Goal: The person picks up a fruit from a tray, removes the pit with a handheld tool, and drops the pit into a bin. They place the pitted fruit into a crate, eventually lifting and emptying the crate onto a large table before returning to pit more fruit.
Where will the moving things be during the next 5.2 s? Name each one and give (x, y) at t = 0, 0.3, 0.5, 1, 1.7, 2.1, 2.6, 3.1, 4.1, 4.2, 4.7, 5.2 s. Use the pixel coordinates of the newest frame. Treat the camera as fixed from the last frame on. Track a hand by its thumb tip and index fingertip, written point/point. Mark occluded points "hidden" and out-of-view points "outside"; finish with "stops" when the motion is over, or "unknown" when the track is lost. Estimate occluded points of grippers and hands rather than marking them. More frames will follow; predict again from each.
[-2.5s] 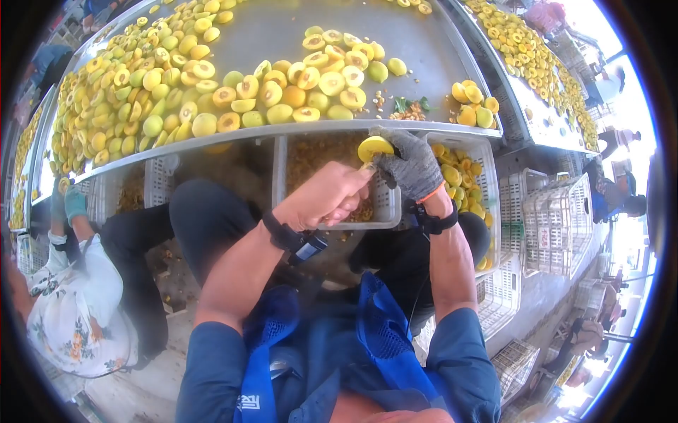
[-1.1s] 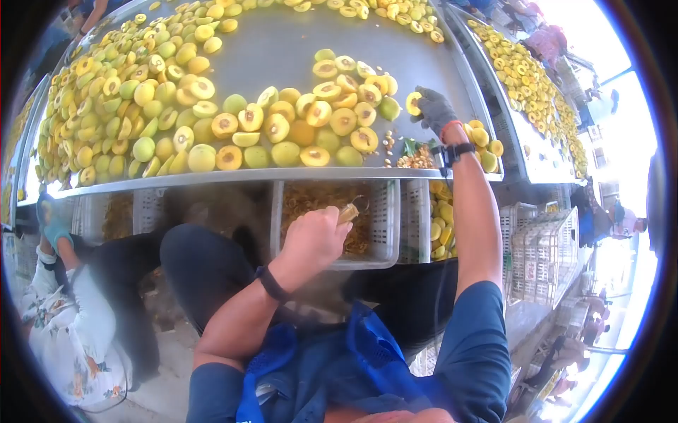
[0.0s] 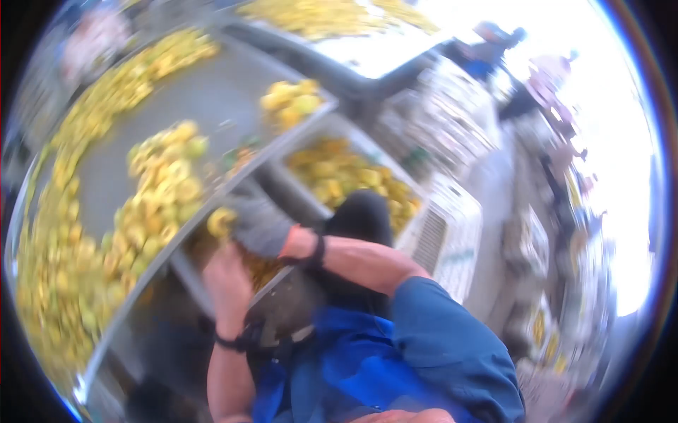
wooden-handled pitting tool: (253, 245) (270, 242) (303, 242) (341, 295) (321, 327) (278, 321) (256, 329) (191, 293) (166, 292) (167, 292) (167, 294) (163, 280)
yellow peach half: (221, 222) (259, 222) (282, 219) (314, 263) (296, 287) (275, 289) (255, 296) hidden hidden hidden hidden hidden
left hand: (233, 245)/(243, 261) (273, 244)/(279, 272) (304, 244)/(306, 273) (341, 293)/(336, 321) (311, 321)/(325, 337) (262, 312)/(285, 328) (241, 320)/(265, 336) (187, 292)/(206, 300) (170, 297)/(168, 301) (171, 297)/(169, 301) (173, 303)/(182, 305) (172, 285)/(175, 298)
right hand: (233, 226)/(219, 202) (264, 228)/(254, 202) (287, 219)/(278, 200) (327, 272)/(316, 244) (308, 296)/(292, 274) (284, 301)/(268, 278) (259, 307)/(253, 287) (217, 237)/(219, 240) (210, 288)/(212, 284) (212, 281)/(214, 278) (282, 161)/(279, 153) (179, 178)/(164, 171)

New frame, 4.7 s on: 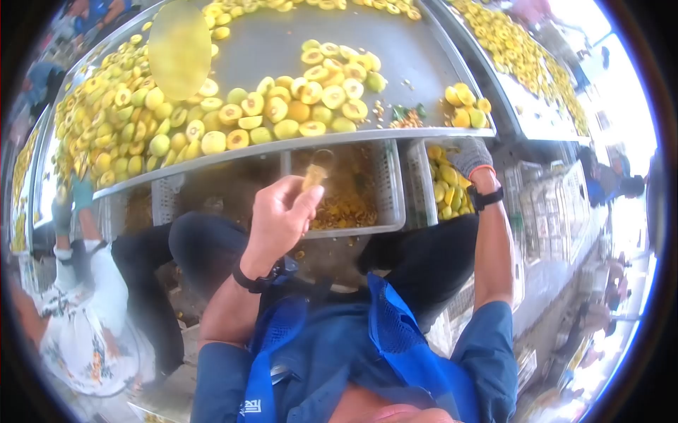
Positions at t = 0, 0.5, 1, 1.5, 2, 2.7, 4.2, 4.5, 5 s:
wooden-handled pitting tool: (315, 176) (301, 162) (312, 174) (358, 172) (376, 176) (374, 173) (414, 189) (409, 192) (398, 195)
yellow peach half: hidden hidden (357, 95) (368, 148) (384, 158) (383, 156) (421, 175) (420, 181) (403, 186)
left hand: (317, 187)/(317, 194) (310, 172)/(296, 184) (318, 179)/(308, 190) (359, 186)/(353, 197) (380, 187)/(372, 194) (380, 183)/(370, 185) (415, 202)/(406, 213) (408, 211)/(403, 211) (404, 205)/(399, 212)
right hand: (448, 148)/(448, 140) (345, 94)/(336, 79) (362, 98)/(363, 82) (371, 159)/(371, 135) (388, 172)/(401, 141) (389, 174)/(402, 140) (436, 166)/(417, 159) (422, 176)/(415, 162) (408, 182)/(404, 162)

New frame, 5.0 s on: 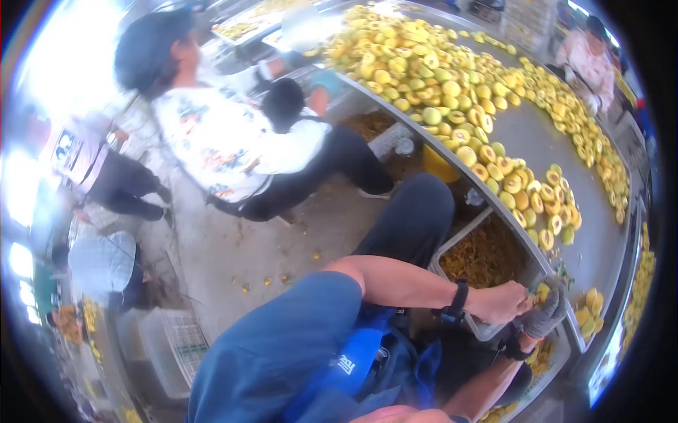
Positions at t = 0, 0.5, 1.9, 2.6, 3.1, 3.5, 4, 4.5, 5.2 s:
wooden-handled pitting tool: (529, 299) hidden (521, 289) (534, 273) (546, 265) (541, 266) (540, 268) (545, 270) (543, 276)
yellow peach half: (541, 292) hidden (535, 284) (549, 269) (556, 263) (552, 264) (551, 262) (550, 269) (550, 273)
left hand: (525, 308)/(516, 311) (522, 270)/(508, 287) (514, 299)/(503, 292) (530, 281)/(517, 275) (540, 274)/(530, 264) (538, 271)/(528, 264) (538, 274)/(526, 270) (545, 274)/(530, 281) (544, 278)/(528, 287)
right hand: (546, 291)/(554, 280) (546, 240)/(559, 229) (533, 292)/(559, 272) (536, 283)/(562, 259) (555, 267)/(570, 248) (548, 268)/(564, 248) (547, 273)/(565, 248) (544, 280)/(553, 255) (544, 280)/(560, 256)

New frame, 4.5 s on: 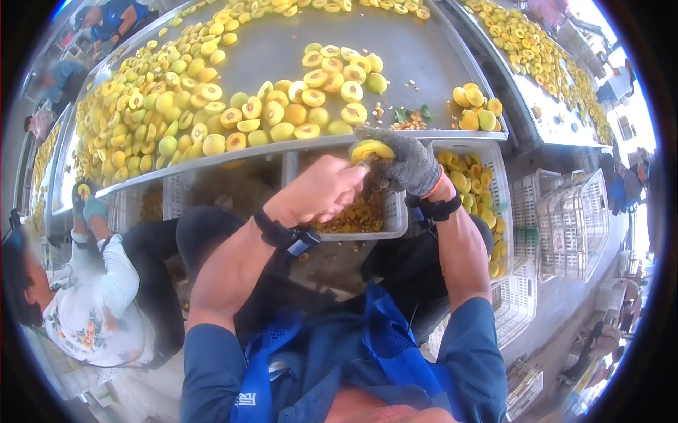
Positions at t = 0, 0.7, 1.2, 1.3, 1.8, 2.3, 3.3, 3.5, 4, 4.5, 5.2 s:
wooden-handled pitting tool: (361, 166) (366, 173) (356, 192) (356, 194) (333, 185) (338, 195) (311, 158) (323, 157) (341, 157) (348, 162) (353, 167)
yellow peach half: (372, 151) (374, 157) (370, 163) (369, 164) (407, 157) hidden hidden hidden hidden hidden hidden
yellow peach half: (307, 131) (307, 131) (307, 131) (307, 131) (307, 131) (307, 131) (340, 142) (346, 145) (358, 143) (359, 145) (357, 151)
left hand: (364, 169)/(357, 192) (367, 174)/(362, 198) (361, 180)/(356, 208) (358, 181)/(355, 210) (332, 194)/(315, 196) (338, 206)/(324, 206) (315, 168)/(302, 173) (326, 169)/(314, 172) (344, 168)/(332, 172) (355, 171)/(344, 178) (357, 170)/(353, 195)
right hand: (375, 167)/(360, 136) (375, 169)/(366, 131) (370, 178)/(359, 146) (369, 179)/(358, 146) (405, 155)/(407, 139) (339, 132)/(344, 120) (342, 150)/(337, 122) (348, 154)/(346, 125) (365, 152)/(368, 123) (360, 158)/(366, 127) (362, 158)/(360, 136)

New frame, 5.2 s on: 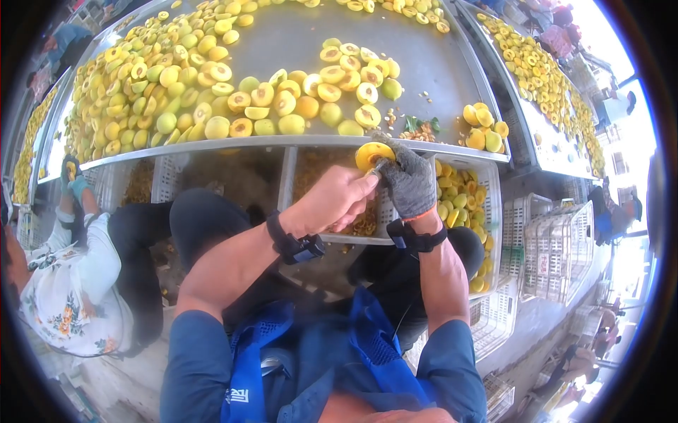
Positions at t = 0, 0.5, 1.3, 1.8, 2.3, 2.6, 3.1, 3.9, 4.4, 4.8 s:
wooden-handled pitting tool: (372, 172) (368, 167) (342, 165) (343, 164) (328, 150) (326, 144) (355, 154) (364, 171) (366, 172) (375, 188)
yellow peach half: (374, 155) (379, 153) (450, 171) hidden hidden hidden hidden hidden hidden hidden
yellow peach half: (368, 116) (368, 116) (368, 116) (366, 116) (368, 123) (368, 153) (376, 167) (385, 153) (379, 160) (384, 173)
left hand: (376, 176)/(368, 201) (369, 172)/(363, 196) (336, 176)/(325, 172) (337, 179)/(324, 179) (333, 159)/(321, 168) (344, 155)/(340, 169) (370, 170)/(372, 177) (366, 180)/(355, 193) (370, 181)/(357, 197) (377, 193)/(368, 217)
right hand: (379, 164)/(380, 141) (380, 158)/(384, 140) (450, 170)/(456, 156) (377, 120)/(385, 110) (362, 132)/(368, 112) (363, 162)/(369, 129) (375, 174)/(384, 146) (383, 162)/(392, 138) (382, 169)/(394, 135) (388, 184)/(388, 148)

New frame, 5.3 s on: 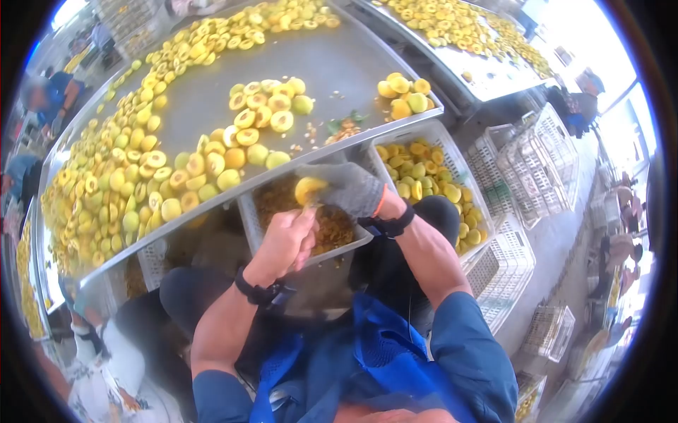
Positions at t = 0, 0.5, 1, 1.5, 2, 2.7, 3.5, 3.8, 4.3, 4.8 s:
wooden-handled pitting tool: (308, 210) (307, 227) (303, 228) (297, 224) (308, 235) (288, 211) (254, 205) (274, 200) (296, 198) (303, 207)
yellow peach half: (310, 190) (315, 199) (306, 197) (294, 192) (304, 207) hidden hidden hidden hidden hidden
yellow-green peach half: (278, 161) (278, 161) (278, 161) (278, 161) (278, 161) (278, 161) (273, 139) (300, 169) (305, 180) (310, 191)
left hand: (313, 211)/(316, 233) (307, 217)/(312, 241) (303, 215)/(308, 241) (296, 211)/(304, 238) (306, 220)/(314, 248) (295, 215)/(284, 225) (261, 210)/(258, 219) (278, 207)/(278, 223) (302, 203)/(301, 221) (305, 210)/(309, 234)
right hand: (317, 194)/(302, 169) (319, 205)/(302, 182) (313, 203)/(298, 176) (304, 199)/(295, 168) (317, 212)/(297, 187) (396, 150)/(403, 129) (276, 134)/(267, 131) (301, 177)/(294, 156) (308, 185)/(302, 160) (312, 186)/(297, 171)

